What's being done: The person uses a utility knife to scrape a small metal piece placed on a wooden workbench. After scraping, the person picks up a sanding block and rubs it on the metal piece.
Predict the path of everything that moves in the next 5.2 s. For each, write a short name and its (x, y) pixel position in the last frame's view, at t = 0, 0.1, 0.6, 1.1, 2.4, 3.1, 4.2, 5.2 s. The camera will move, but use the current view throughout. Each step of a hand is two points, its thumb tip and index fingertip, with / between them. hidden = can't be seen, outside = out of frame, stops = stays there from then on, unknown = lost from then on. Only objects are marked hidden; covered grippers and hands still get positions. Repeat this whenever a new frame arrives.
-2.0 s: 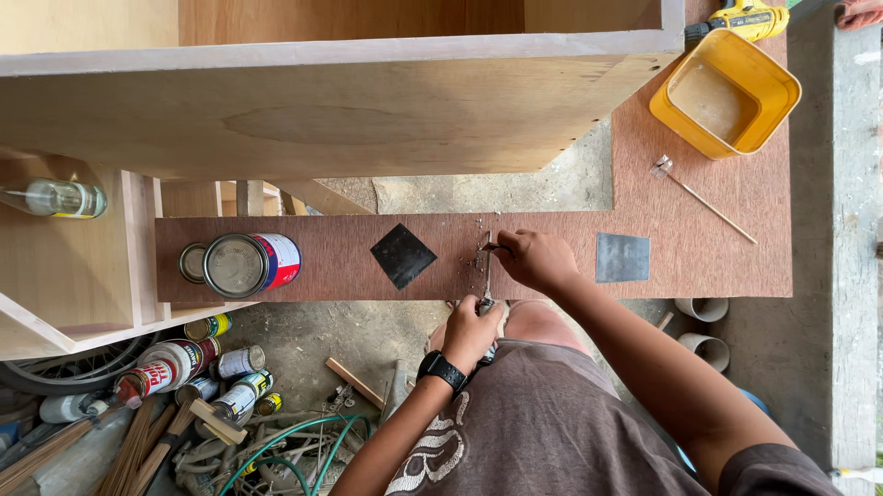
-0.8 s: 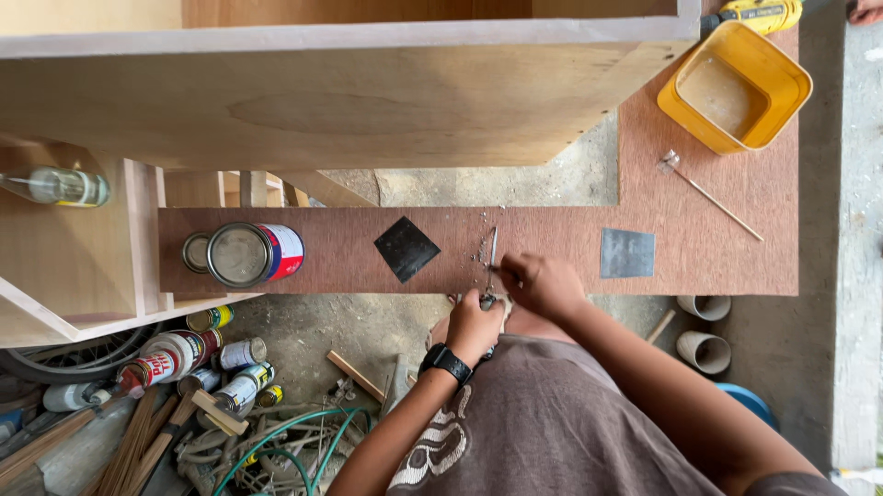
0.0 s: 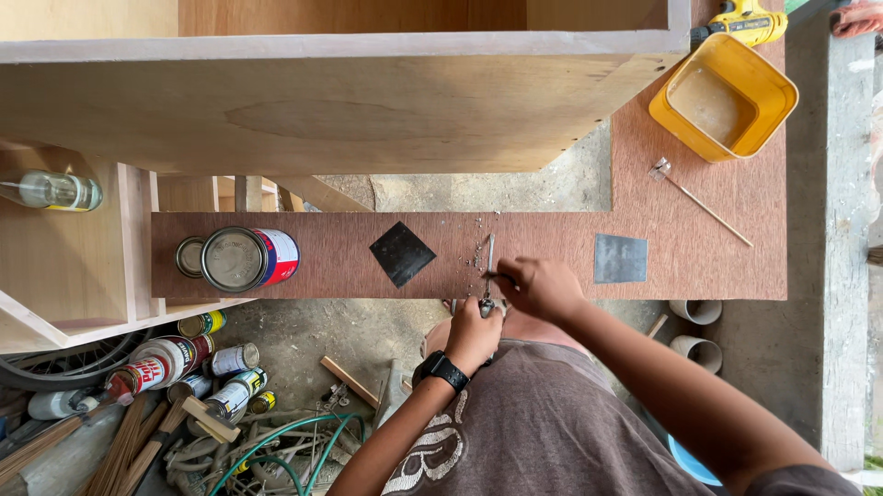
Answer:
yellow and black utility knife: (502, 277) (501, 281) (503, 257) (502, 267) (499, 252) (501, 264) (504, 236) (503, 263)
right hand: (501, 282)/(505, 278) (500, 286)/(505, 281) (502, 261)/(509, 260) (502, 271)/(510, 269) (500, 257)/(511, 256) (500, 270)/(506, 265) (508, 236)/(512, 241) (502, 268)/(510, 264)

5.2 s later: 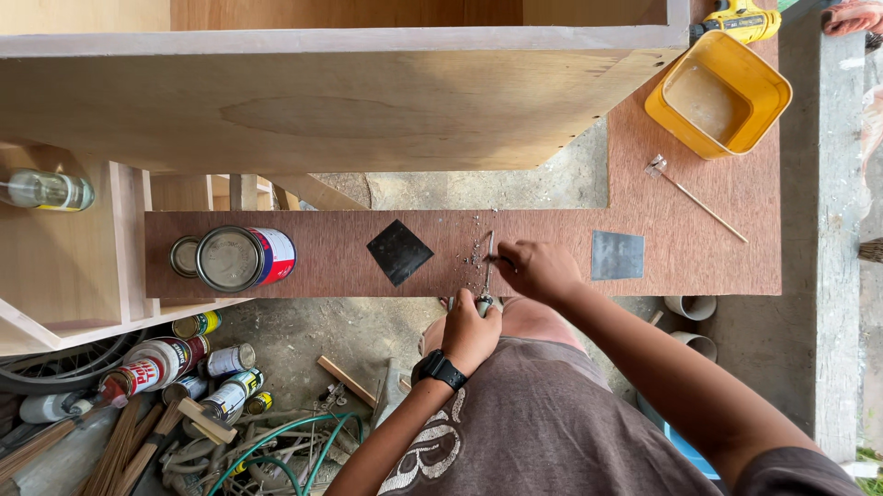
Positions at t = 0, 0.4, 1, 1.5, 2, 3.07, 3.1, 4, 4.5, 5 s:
yellow and black utility knife: (501, 260) (496, 284) (503, 238) (507, 245) (507, 247) (505, 256) (505, 252) (503, 285) (503, 250) (506, 257)
left hand: (489, 308)/(475, 305) (489, 308)/(476, 303) (490, 307)/(490, 323) (492, 312)/(481, 310) (493, 309)/(483, 311) (491, 308)/(481, 309) (491, 308)/(481, 308) (490, 308)/(482, 307) (489, 302)/(491, 322) (501, 313)/(492, 316)
right hand: (500, 265)/(508, 261) (498, 290)/(496, 279) (509, 238)/(512, 241) (506, 248)/(516, 248) (505, 251)/(517, 252) (504, 261)/(513, 258) (504, 257)/(514, 253) (502, 293)/(505, 286) (503, 256)/(511, 253) (506, 261)/(511, 256)

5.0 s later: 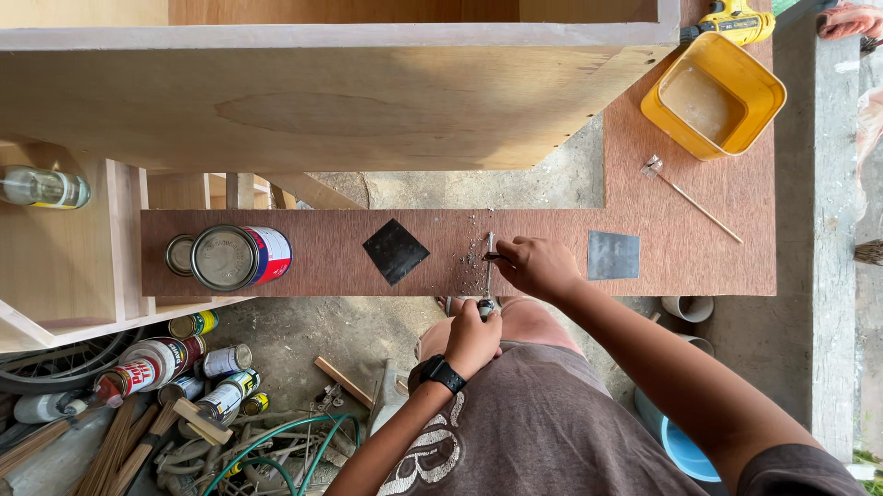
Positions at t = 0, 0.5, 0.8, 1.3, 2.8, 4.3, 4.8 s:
yellow and black utility knife: (501, 258) (501, 243) (502, 246) (497, 281) (501, 254) (503, 258) (503, 274)
left hand: (496, 314)/(487, 317) (491, 313)/(480, 312) (490, 314)/(480, 313) (489, 314)/(478, 315) (493, 317)/(496, 336) (497, 316)/(485, 322) (490, 312)/(483, 317)
right hand: (501, 261)/(506, 257) (502, 245)/(508, 247) (503, 249)/(510, 252) (498, 287)/(506, 282) (502, 258)/(508, 257) (503, 260)/(510, 261) (499, 280)/(508, 278)

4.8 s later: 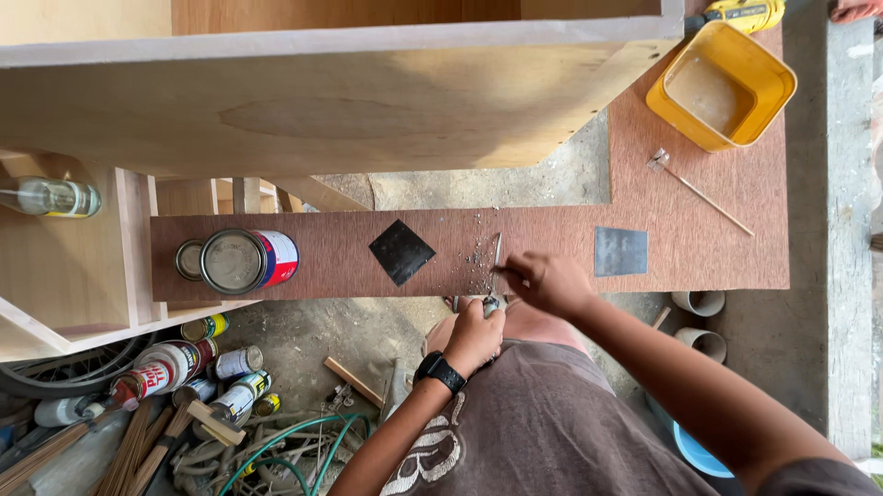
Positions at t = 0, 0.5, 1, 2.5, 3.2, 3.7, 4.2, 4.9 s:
yellow and black utility knife: (509, 271) (508, 248) (509, 254) (509, 253) (509, 272) (513, 238) (511, 258) (518, 250)
left hand: (496, 310)/(489, 315) (503, 317)/(489, 317) (499, 316)/(487, 316) (496, 315)/(485, 313) (500, 313)/(488, 315) (506, 316)/(491, 318) (504, 316)/(493, 315) (507, 325)/(495, 322)
right hand: (505, 278)/(513, 276) (508, 253)/(516, 249) (510, 261)/(520, 257) (506, 257)/(518, 256) (509, 278)/(515, 274) (514, 243)/(522, 240) (512, 264)/(519, 261) (518, 257)/(529, 252)

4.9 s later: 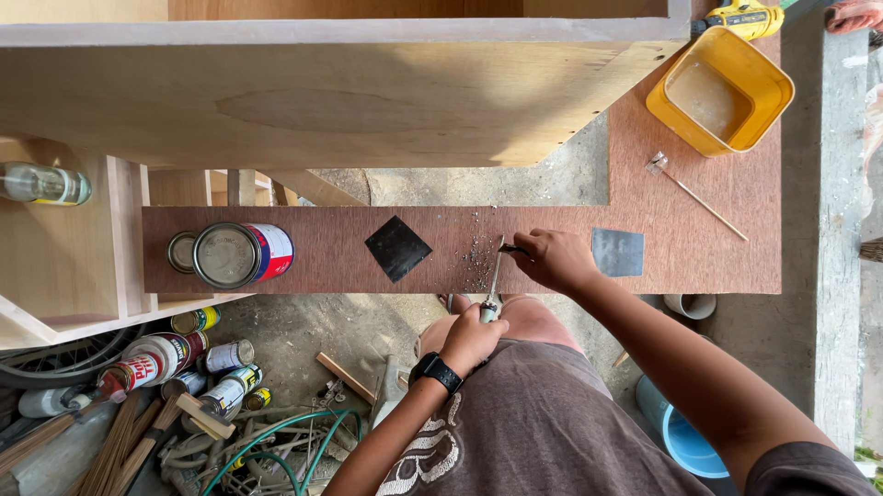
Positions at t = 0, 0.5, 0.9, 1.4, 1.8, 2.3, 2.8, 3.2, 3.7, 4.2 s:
flathead screwdriver: (493, 295) (491, 296) (490, 293) (486, 279) (496, 294) (509, 329) (464, 363) (434, 388) (427, 398) (434, 393)
yellow and black utility knife: (516, 249) (511, 244) (503, 279) (521, 276) (518, 292) (529, 323) (485, 353) (455, 380) (449, 388) (455, 381)
dark flat metal scraper: (618, 252) (618, 252) (618, 252) (618, 252) (618, 252) (623, 253) (570, 228) (484, 267) (511, 220) (495, 226)
left hand: (504, 324)/(491, 321) (499, 322)/(492, 323) (500, 321)/(490, 322) (508, 307)/(504, 298) (516, 319)/(508, 308) (532, 351)/(524, 341) (489, 382)/(485, 372) (461, 408)/(457, 401) (452, 416)/(450, 409) (458, 409)/(454, 401)
right hand: (516, 257)/(527, 252) (509, 251)/(520, 249) (502, 285)/(512, 281) (513, 259)/(519, 255) (575, 247)/(588, 236) (592, 255)/(632, 229) (561, 210)/(565, 208) (488, 245)/(484, 228) (517, 193)/(518, 182) (500, 201)/(500, 190)

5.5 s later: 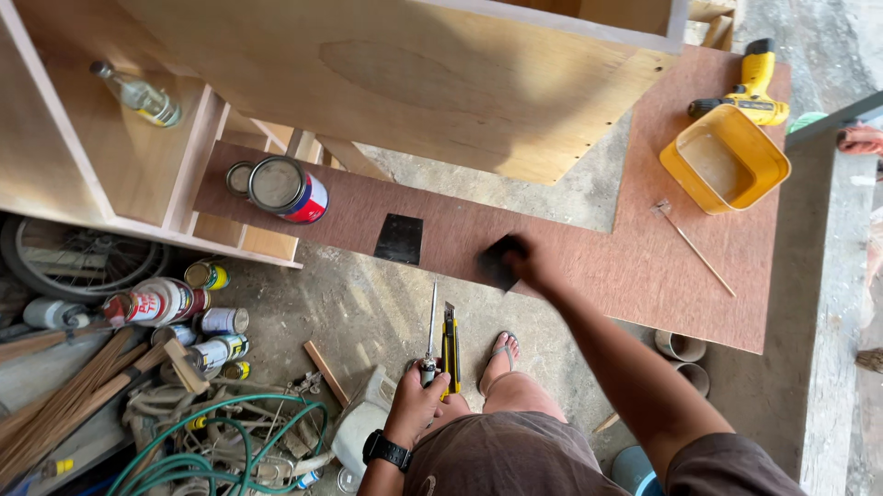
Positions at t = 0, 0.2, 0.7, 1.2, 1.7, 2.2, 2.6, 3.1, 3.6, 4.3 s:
flathead screwdriver: (429, 353) (431, 348) (432, 353) (431, 352) (426, 349) (461, 337) (482, 330) (467, 317) (459, 285) (543, 278)
yellow and black utility knife: (450, 350) (452, 346) (454, 350) (451, 348) (447, 347) (479, 347) (504, 344) (496, 316) (486, 290) (606, 269)
dark flat metal scraper: (502, 262) (505, 255) (492, 231) (492, 218) (473, 262) (516, 271) (566, 263) (495, 253) (462, 250) (462, 250)
left hand: (447, 375)/(443, 367) (448, 371)/(446, 362) (449, 374)/(448, 368) (448, 374)/(447, 367) (444, 370)/(441, 364) (472, 360)/(468, 370) (494, 355)/(492, 353) (486, 335)/(491, 334) (476, 305)/(481, 311) (550, 283)/(549, 293)
right hand: (509, 258)/(506, 237) (513, 252)/(511, 228) (499, 227)/(492, 215) (498, 212)/(501, 209) (472, 256)/(474, 252) (529, 267)/(533, 268) (585, 257)/(578, 263) (515, 259)/(508, 253) (507, 259)/(477, 275) (593, 276)/(612, 258)

